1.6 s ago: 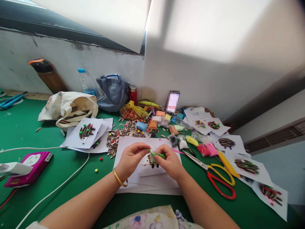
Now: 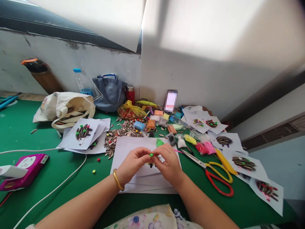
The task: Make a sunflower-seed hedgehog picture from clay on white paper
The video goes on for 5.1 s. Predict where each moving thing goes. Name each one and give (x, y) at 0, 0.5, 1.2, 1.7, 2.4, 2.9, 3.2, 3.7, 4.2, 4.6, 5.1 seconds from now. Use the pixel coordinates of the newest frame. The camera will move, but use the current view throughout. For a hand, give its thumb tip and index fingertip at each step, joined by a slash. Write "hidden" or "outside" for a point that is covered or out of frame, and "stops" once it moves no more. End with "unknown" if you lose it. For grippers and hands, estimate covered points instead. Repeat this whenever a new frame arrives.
small green clay ball: (151, 155) (149, 156) hidden hidden hidden hidden (151, 157) (143, 157) (136, 156) (136, 158) (137, 160)
left hand: (153, 155)/(153, 155) (150, 150)/(151, 161) (153, 156)/(153, 160) (153, 156)/(153, 165) (153, 157)/(152, 163) (153, 156)/(153, 161) (134, 140)/(150, 142) (123, 137)/(141, 136) (123, 137)/(141, 135) (127, 138)/(145, 137) (126, 138)/(145, 137)
right hand: (153, 156)/(151, 156) (152, 158)/(150, 158) (153, 159)/(146, 153) (151, 160)/(148, 158) (152, 160)/(148, 157) (153, 159)/(149, 155) (153, 159)/(149, 158) (137, 182)/(130, 167) (138, 176)/(135, 156) (137, 178)/(133, 163) (142, 168)/(136, 160)

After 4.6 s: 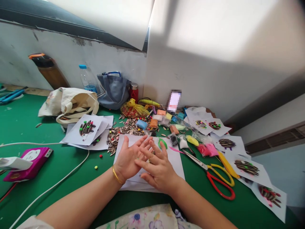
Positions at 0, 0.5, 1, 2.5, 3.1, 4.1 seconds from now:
small green clay ball: (139, 156) (139, 158) (147, 159) hidden hidden (150, 154)
left hand: (130, 136)/(147, 136) (129, 135)/(147, 135) (131, 136)/(151, 138) (147, 156)/(145, 153) stops
right hand: (139, 175)/(135, 160) (144, 166)/(138, 157) (151, 159)/(148, 159) (157, 155)/(154, 155) stops

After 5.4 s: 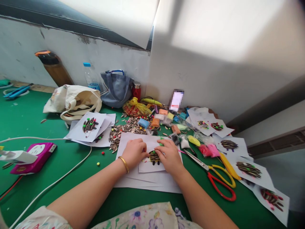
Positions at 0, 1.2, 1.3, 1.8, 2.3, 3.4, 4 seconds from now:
bag of green clay: (163, 142) (156, 149) (156, 151) (158, 153) (159, 154) (157, 154) (158, 150)
left hand: (148, 155)/(145, 153) (150, 144)/(151, 139) (152, 146)/(151, 143) (153, 152)/(155, 151) (152, 150)/(152, 153) (151, 148)/(151, 148) (151, 144)/(151, 146)
right hand: (157, 150)/(154, 150) (161, 153)/(156, 144) (159, 156)/(156, 146) (159, 154)/(156, 150) (161, 154)/(158, 151) (160, 154)/(157, 150) (163, 151)/(160, 147)

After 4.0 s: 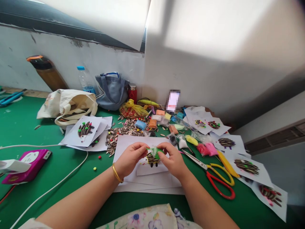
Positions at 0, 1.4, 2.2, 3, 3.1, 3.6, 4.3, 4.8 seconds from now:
bag of green clay: (155, 152) hidden (164, 142) stops
small green clay ball: (147, 149) hidden (151, 154) hidden hidden hidden hidden (164, 151)
left hand: (147, 146)/(148, 149) (147, 146)/(146, 151) (152, 151)/(152, 161) (125, 135)/(141, 135) (125, 134)/(142, 135) (124, 135)/(142, 135) (127, 137)/(144, 137) (131, 136)/(144, 138)
right hand: (160, 153)/(157, 149) (162, 149)/(158, 143) (155, 158)/(150, 153) (136, 180)/(130, 166) (133, 185)/(129, 163) (132, 192)/(126, 170) (141, 171)/(132, 163) (165, 152)/(164, 151)

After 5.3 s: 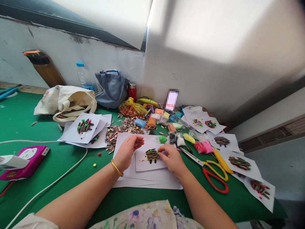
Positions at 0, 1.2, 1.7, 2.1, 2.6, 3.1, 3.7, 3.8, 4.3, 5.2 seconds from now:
bag of yellow clay: (189, 138) (189, 138) (187, 136) (176, 135) (157, 150) (156, 153) (158, 153) (159, 153) (159, 154) (160, 152)
left hand: (137, 135)/(142, 139) (140, 137)/(144, 141) (140, 137)/(143, 140) (146, 143)/(147, 143) (150, 149)/(150, 149) (152, 153)/(154, 148) (150, 149)/(151, 152) (151, 152)/(154, 149) (151, 152)/(155, 150) (153, 152)/(150, 149)
right hand: (160, 152)/(158, 152) (158, 151)/(156, 151) (188, 138)/(188, 131) (176, 139)/(176, 132) (156, 154)/(155, 145) (153, 155)/(152, 151) (155, 155)/(155, 153) (156, 154)/(155, 153) (156, 156)/(155, 155) (157, 154)/(157, 152)

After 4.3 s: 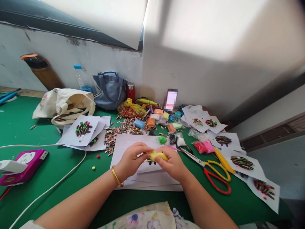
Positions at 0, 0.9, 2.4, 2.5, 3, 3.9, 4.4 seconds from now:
bag of yellow clay: (158, 156) (159, 153) (181, 147) stops
small yellow clay piece: hidden hidden (151, 153) (152, 153) hidden hidden (136, 160)
left hand: (150, 154)/(154, 151) (152, 154)/(149, 150) (151, 150)/(152, 143) (142, 141)/(152, 141) (123, 135)/(142, 133) stops
right hand: (155, 158)/(154, 156) (156, 156)/(156, 154) (154, 154)/(151, 153) (154, 155)/(151, 155) (142, 168)/(136, 161) (134, 185)/(132, 160) (137, 180)/(135, 162)

